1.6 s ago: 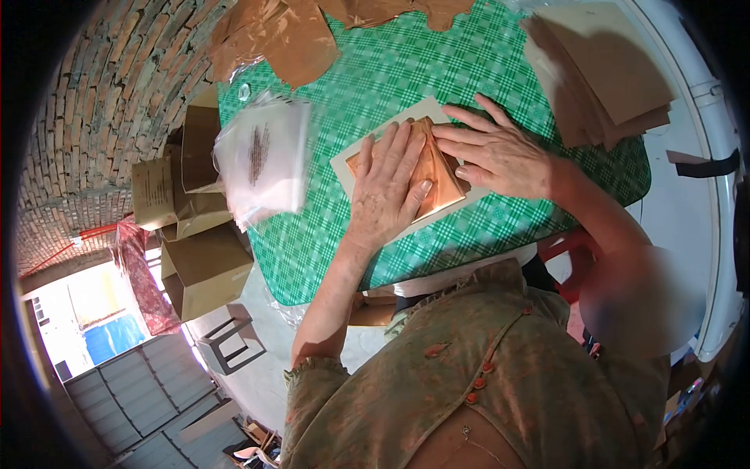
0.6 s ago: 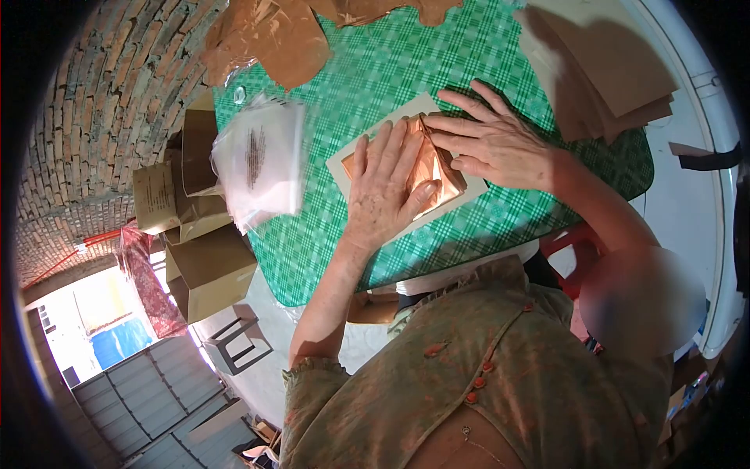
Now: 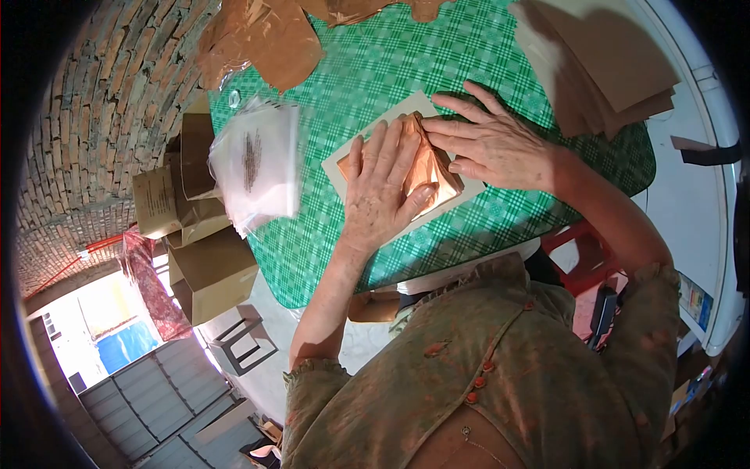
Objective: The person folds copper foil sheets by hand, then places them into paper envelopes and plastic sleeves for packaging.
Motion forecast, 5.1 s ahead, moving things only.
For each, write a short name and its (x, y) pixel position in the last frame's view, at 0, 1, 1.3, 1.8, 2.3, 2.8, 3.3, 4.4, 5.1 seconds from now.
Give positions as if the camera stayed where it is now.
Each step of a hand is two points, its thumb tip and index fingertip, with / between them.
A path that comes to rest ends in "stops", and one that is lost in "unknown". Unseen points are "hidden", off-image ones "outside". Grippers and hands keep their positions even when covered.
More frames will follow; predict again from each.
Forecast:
cardboard card with folded copper foil: (401, 165) (401, 165) (401, 165) (401, 165) (401, 165) (401, 165) (401, 165) (391, 175) (432, 222)
left hand: (437, 188)/(416, 132) (435, 188)/(418, 135) (434, 189)/(416, 134) (435, 189)/(415, 136) (432, 189)/(410, 136) (423, 183)/(409, 136) (421, 183)/(395, 131) (376, 186)/(346, 149) (419, 220)/(390, 184)
right hand: (454, 164)/(430, 133) (426, 128)/(424, 113) (416, 114)/(415, 105) (412, 107)/(415, 103) (447, 178)/(442, 167) (417, 183)/(407, 129) (398, 188)/(393, 122) (405, 178)/(400, 122) (485, 275)/(480, 262)

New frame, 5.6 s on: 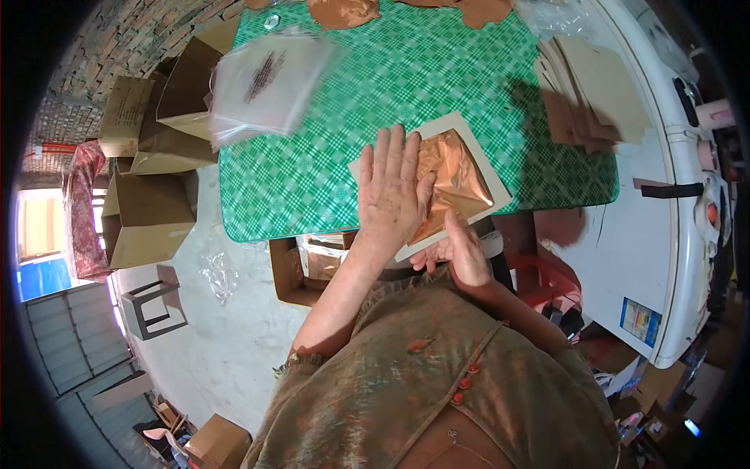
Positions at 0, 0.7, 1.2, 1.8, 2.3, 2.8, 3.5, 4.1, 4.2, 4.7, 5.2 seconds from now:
cardboard card with folded copper foil: (434, 183) (436, 187) (434, 188) (438, 189) (434, 196) (436, 198) (435, 199) (504, 200) (520, 199) (516, 189) (525, 187)
clear plastic sleeve: hidden hidden hidden hidden (266, 79) (266, 79) (269, 79) (350, 97) (366, 102) (391, 116) (388, 121)
left hand: (430, 175)/(413, 133) (433, 177)/(424, 138) (433, 180)/(426, 137) (451, 188)/(468, 149) (449, 196)/(463, 155) (305, 95)/(286, 86) (289, 89)/(286, 91) (384, 134)/(378, 130) (399, 144)/(393, 141) (421, 165)/(414, 153) (427, 156)/(416, 145)
right hand: (455, 207)/(419, 235) (474, 202)/(454, 216) (447, 213)/(430, 224) (451, 216)/(433, 215) (454, 203)/(425, 219) (451, 213)/(423, 224) (450, 213)/(424, 221) (514, 222)/(477, 228) (527, 222)/(490, 228) (523, 208)/(500, 213) (533, 205)/(504, 213)

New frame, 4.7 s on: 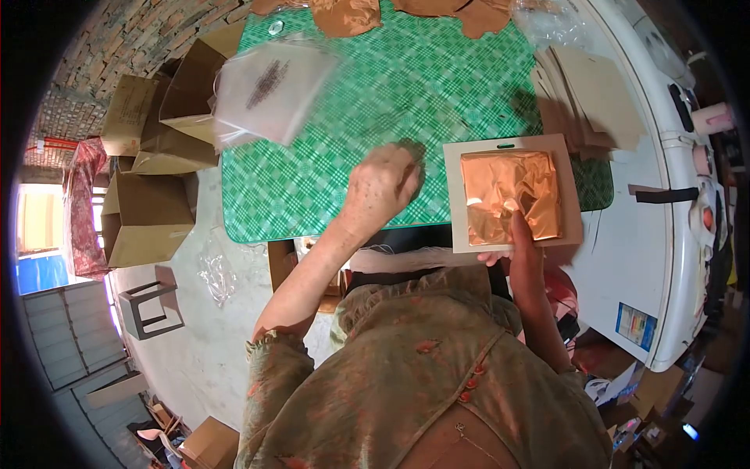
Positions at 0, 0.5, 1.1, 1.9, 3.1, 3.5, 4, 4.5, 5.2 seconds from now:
cardboard card with folded copper foil: (511, 195) (520, 193) (511, 194) (505, 173) (461, 219) (456, 216) (449, 218) (439, 219) (431, 206)
clear plastic sleeve: (390, 123) (387, 128) (387, 132) (382, 126) (392, 135) (389, 135) (379, 143) stops
left hand: (418, 170)/(412, 160) (424, 162)/(413, 152) (424, 165)/(412, 157) (428, 160)/(415, 149) (426, 161)/(420, 156) (426, 163)/(415, 160) (425, 182)/(415, 176) (421, 179)/(408, 175) (412, 168)/(409, 157)
right hand: (517, 213)/(494, 219) (527, 210)/(499, 218) (518, 211)/(492, 219) (517, 185)/(492, 187) (476, 240)/(464, 232) (472, 229)/(451, 236) (470, 227)/(450, 237) (456, 230)/(434, 231) (441, 222)/(419, 229)

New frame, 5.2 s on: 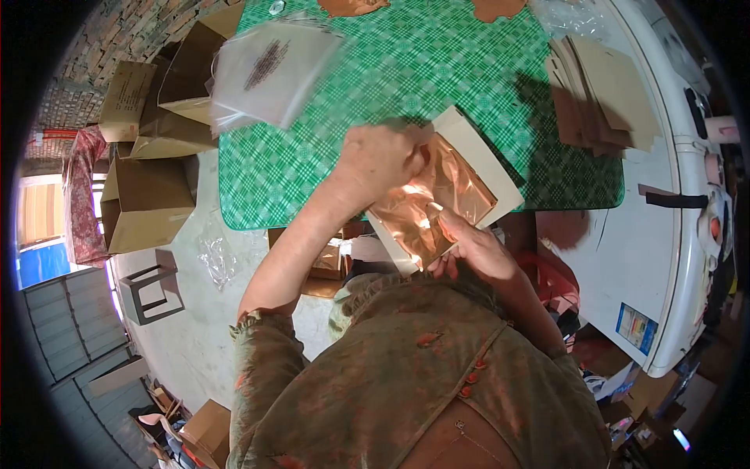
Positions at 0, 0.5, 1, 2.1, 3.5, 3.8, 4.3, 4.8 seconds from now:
cardboard card with folded copper foil: (437, 196) (439, 193) (436, 207) (434, 202) (423, 218) (429, 225) (427, 235) (414, 244)
clear plastic sleeve: (381, 127) (380, 125) (378, 126) (390, 144) (395, 172) (411, 175) (408, 187) (412, 197)
left hand: (419, 155)/(416, 143) (428, 152)/(418, 131) (421, 135)/(422, 96) (465, 114)/(454, 114) (373, 220)/(384, 211) (380, 223)/(388, 215) (381, 238)/(388, 229) (364, 246)/(371, 230)
right hand: (447, 213)/(423, 219) (451, 209)/(428, 219) (451, 218)/(428, 225) (448, 226)/(435, 218) (433, 249)/(417, 246) (437, 277)/(428, 255) (502, 230)/(496, 221) (491, 229)/(478, 233)

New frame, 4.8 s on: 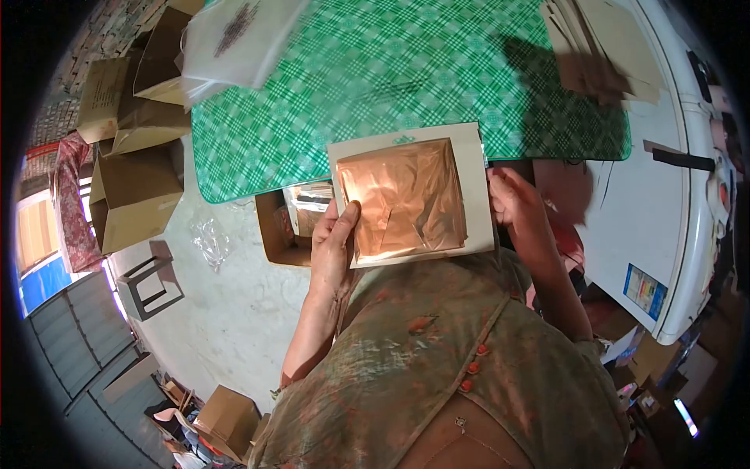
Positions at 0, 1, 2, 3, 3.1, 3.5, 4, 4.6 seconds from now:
cardboard card with folded copper foil: (407, 198) (357, 177) (430, 212) (418, 210) (417, 210) (418, 201) (418, 191) (400, 174)
clear plastic sleeve: (401, 147) (331, 135) (426, 164) (411, 171) (411, 171) (415, 169) (414, 161) (394, 150)
left hand: (351, 205)/(357, 187) (286, 202)/(294, 195) (358, 199)/(365, 178) (355, 201)/(361, 183) (373, 212)/(369, 187) (384, 201)/(380, 184) (365, 185)/(374, 170) (337, 189)/(347, 162)
right hand: (492, 178)/(478, 184) (542, 154)/(561, 119) (495, 194)/(490, 204) (479, 183)/(487, 205) (479, 181)/(488, 204) (477, 182)/(472, 171) (485, 174)/(474, 174) (480, 152)/(489, 174)

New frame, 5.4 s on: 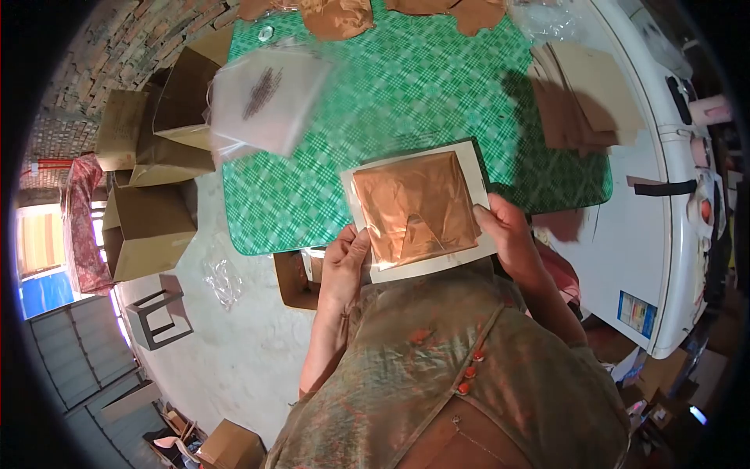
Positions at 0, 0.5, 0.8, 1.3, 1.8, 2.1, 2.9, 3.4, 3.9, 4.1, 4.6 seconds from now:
cardboard card with folded copper foil: (417, 210) (416, 192) (419, 196) (418, 207) (405, 203) (403, 206) (388, 193) (396, 183) (391, 187) stops
clear plastic sleeve: (414, 195) (414, 178) (416, 182) (415, 192) (401, 191) (399, 193) (386, 182) (394, 172) (388, 176) stops
thin clear peel-off strip: hidden hidden hidden hidden hidden (359, 119) (401, 91) (446, 17) (518, 3) hidden hidden
left hand: (364, 230)/(375, 224) (362, 223)/(371, 216) (363, 222)/(367, 226) (369, 232)/(370, 238) (359, 228)/(361, 229) (355, 229)/(355, 236) (338, 219)/(338, 230) (342, 212)/(344, 217) (338, 211)/(342, 214) (338, 214)/(341, 209) (340, 222)/(346, 217)
right hand: (476, 210)/(466, 209) (475, 189)/(477, 205) (492, 150)/(485, 152) (405, 120)/(405, 119) (383, 117)/(400, 124) (372, 107)/(388, 122) (403, 95)/(413, 99) (449, 15)/(455, 20) (523, 3)/outside (525, 3)/(527, 1) (506, 145)/(502, 137)

